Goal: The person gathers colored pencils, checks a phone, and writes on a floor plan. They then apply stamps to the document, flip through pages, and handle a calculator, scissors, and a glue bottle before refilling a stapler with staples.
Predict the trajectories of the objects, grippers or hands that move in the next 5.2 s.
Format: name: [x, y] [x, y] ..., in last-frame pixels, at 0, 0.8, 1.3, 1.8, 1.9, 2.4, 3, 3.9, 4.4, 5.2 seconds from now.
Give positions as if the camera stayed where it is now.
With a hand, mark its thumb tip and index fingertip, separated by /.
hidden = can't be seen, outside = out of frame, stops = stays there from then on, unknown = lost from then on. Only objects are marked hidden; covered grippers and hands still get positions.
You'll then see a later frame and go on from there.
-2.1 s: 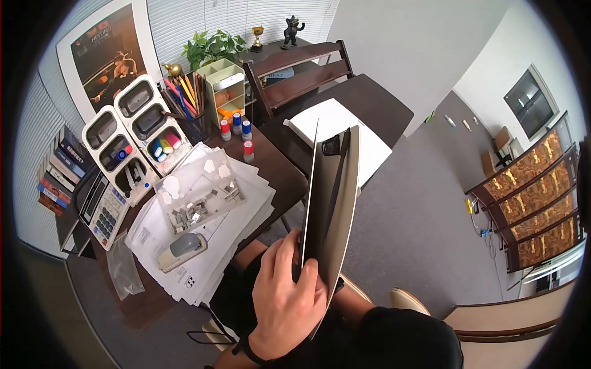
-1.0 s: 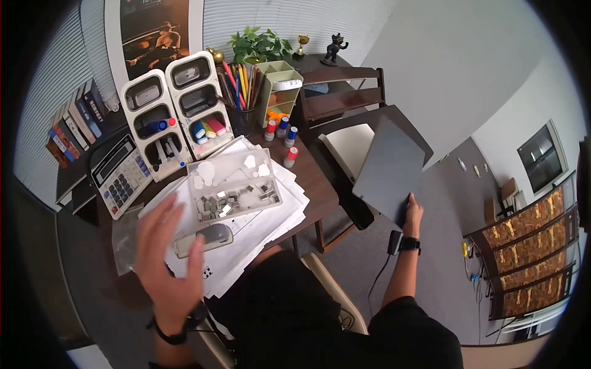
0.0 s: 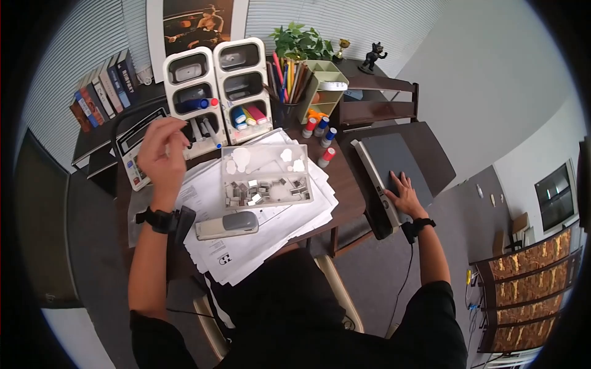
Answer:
white pen with blue end: [211, 133] [211, 133] [215, 126] [212, 129] [211, 128] [212, 131] [210, 129] [224, 116] [225, 116] [215, 125]
left hand: [176, 131]/[183, 123] [188, 149]/[186, 132] [193, 149]/[191, 134] [198, 151]/[195, 135] [199, 151]/[195, 135] [199, 150]/[194, 133] [194, 148]/[193, 133] [195, 150]/[195, 137] [183, 141]/[179, 129] [194, 150]/[190, 135]
right hand: [385, 192]/[394, 172] [234, 149]/[229, 131] [223, 138]/[218, 130] [224, 142]/[217, 129] [221, 143]/[216, 129] [221, 146]/[218, 132] [223, 146]/[216, 135] [238, 115]/[241, 103] [245, 109]/[248, 104] [227, 136]/[224, 125]

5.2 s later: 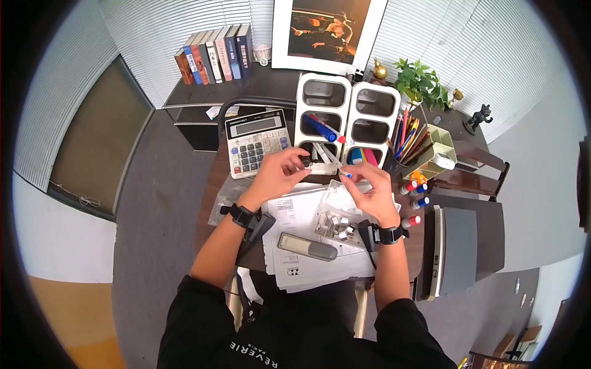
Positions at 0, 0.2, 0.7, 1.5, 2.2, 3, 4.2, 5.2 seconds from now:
white pen with blue end: [334, 160] [336, 159] [356, 162] [335, 155] [335, 159] [336, 161] [325, 165] [327, 161]
left hand: [306, 172]/[308, 157] [306, 169]/[306, 155] [308, 172]/[311, 157] [299, 159]/[300, 149] [297, 160]/[301, 153] [299, 162]/[302, 151] [294, 155]/[299, 146] [293, 155]/[298, 146]
right hand: [344, 179]/[345, 169] [348, 175]/[350, 165] [404, 157]/[398, 151] [377, 157]/[375, 150] [376, 156]/[374, 163] [380, 154]/[374, 175] [345, 180]/[340, 165] [355, 174]/[349, 168]

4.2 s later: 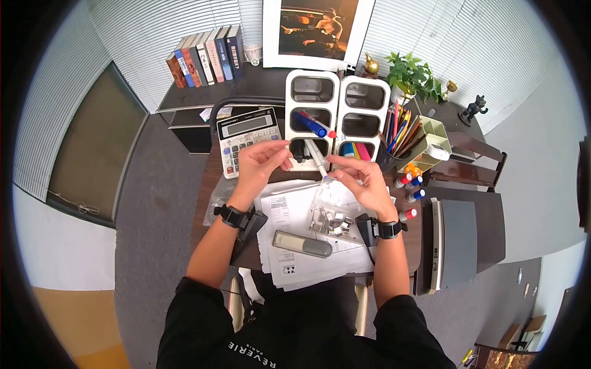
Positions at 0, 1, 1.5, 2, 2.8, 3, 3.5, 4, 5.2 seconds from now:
gray and beige stapler: [302, 244] [302, 244] [302, 244] [302, 244] [305, 244] [295, 246] [220, 187] [254, 122] [253, 125]
left hand: [285, 152]/[288, 143] [283, 152]/[288, 143] [285, 153]/[291, 145] [303, 205]/[308, 192] [300, 254]/[304, 239] [290, 255]/[290, 242] [225, 200]/[212, 192] [255, 136]/[246, 123] [248, 214]/[235, 184]
right hand: [336, 175]/[331, 160] [346, 169]/[340, 163] [395, 238]/[391, 241] [392, 249]/[390, 249] stops

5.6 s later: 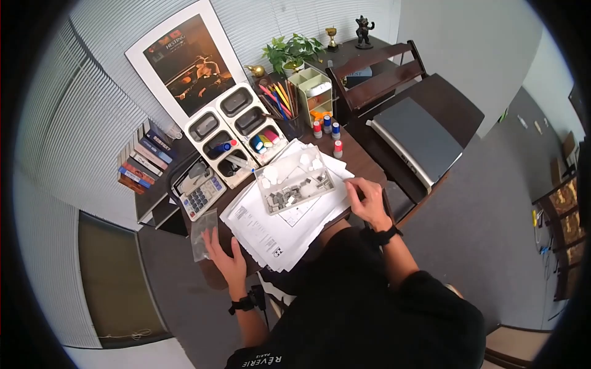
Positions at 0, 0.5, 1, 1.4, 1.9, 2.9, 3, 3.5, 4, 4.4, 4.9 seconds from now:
red-capped glue stick: [338, 149] [333, 148] [326, 150] [322, 148] [325, 151] [331, 147] stops
orange scissors: [320, 115] [320, 115] [320, 115] [320, 115] [320, 115] [320, 115] [320, 115] [320, 115] [320, 115] [325, 108] [341, 153]
left hand: [234, 240]/[215, 229] [231, 242]/[214, 231] [228, 244]/[215, 233] stops
right hand: [348, 185]/[348, 183] [341, 157]/[337, 146] [341, 140]/[343, 136] [332, 157]/[336, 148] [327, 154]/[332, 145] [328, 155]/[332, 145] [329, 156]/[334, 146] [343, 114]/[345, 117] [325, 112]/[335, 120] [328, 104]/[332, 110] [354, 148]/[354, 155]

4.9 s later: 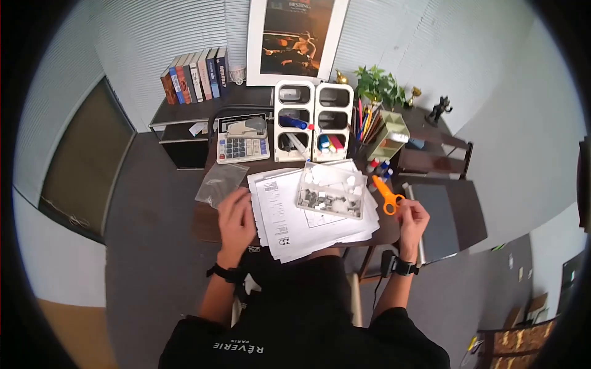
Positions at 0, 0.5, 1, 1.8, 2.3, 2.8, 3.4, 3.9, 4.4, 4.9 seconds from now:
orange scissors: [388, 196] [352, 211] [347, 212] [349, 210] [348, 211] [350, 213] [346, 213] [349, 214] [340, 212] [329, 213]
left hand: [249, 206]/[252, 196] [319, 203]/[323, 197] [320, 196]/[326, 190] [328, 200]/[331, 196] [328, 199]/[333, 197] [329, 201]/[334, 197] [327, 202]/[330, 199] [329, 206]/[333, 204] [320, 177]/[326, 173] [321, 173]/[325, 174]
right hand: [403, 199]/[398, 205] [372, 207]/[366, 208] [362, 209]/[361, 209] [350, 216]/[363, 215] [349, 214]/[363, 204] [351, 215]/[356, 206] [346, 215]/[349, 206] [348, 214]/[351, 206] [337, 211]/[340, 205] [325, 215]/[327, 208]

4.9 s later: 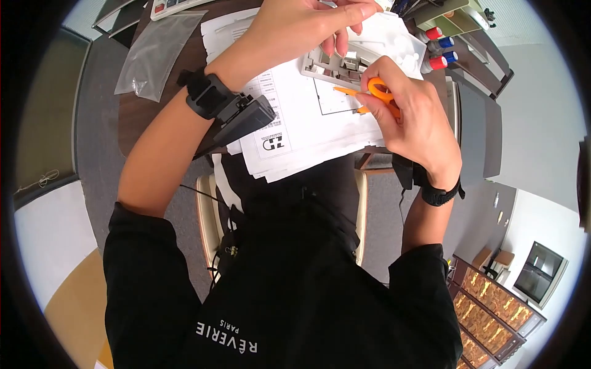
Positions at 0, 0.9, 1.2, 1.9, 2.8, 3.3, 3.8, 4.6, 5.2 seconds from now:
orange scissors: [371, 96] [409, 107] [400, 110] [401, 106] [407, 108] [405, 108] [398, 110] [416, 107] [394, 109]
small strip of staples: hidden [381, 91] [370, 95] [374, 57] [380, 74] [377, 73] [382, 69] [380, 99] [359, 91]
left hand: [369, 11]/[374, 17] [371, 82]/[378, 82] [362, 97]/[376, 95] [359, 51]/[373, 53] [370, 72]/[385, 74] [369, 75]/[384, 73] [375, 72]/[382, 67] [372, 99]/[375, 98] [366, 104]/[369, 96]
right hand: [364, 98]/[371, 86] [420, 98]/[426, 89] [400, 106]/[418, 95] [397, 113]/[411, 104] [405, 114]/[416, 106] [403, 113]/[414, 102] [387, 114]/[398, 96] [412, 108]/[438, 97] [390, 112]/[409, 91]

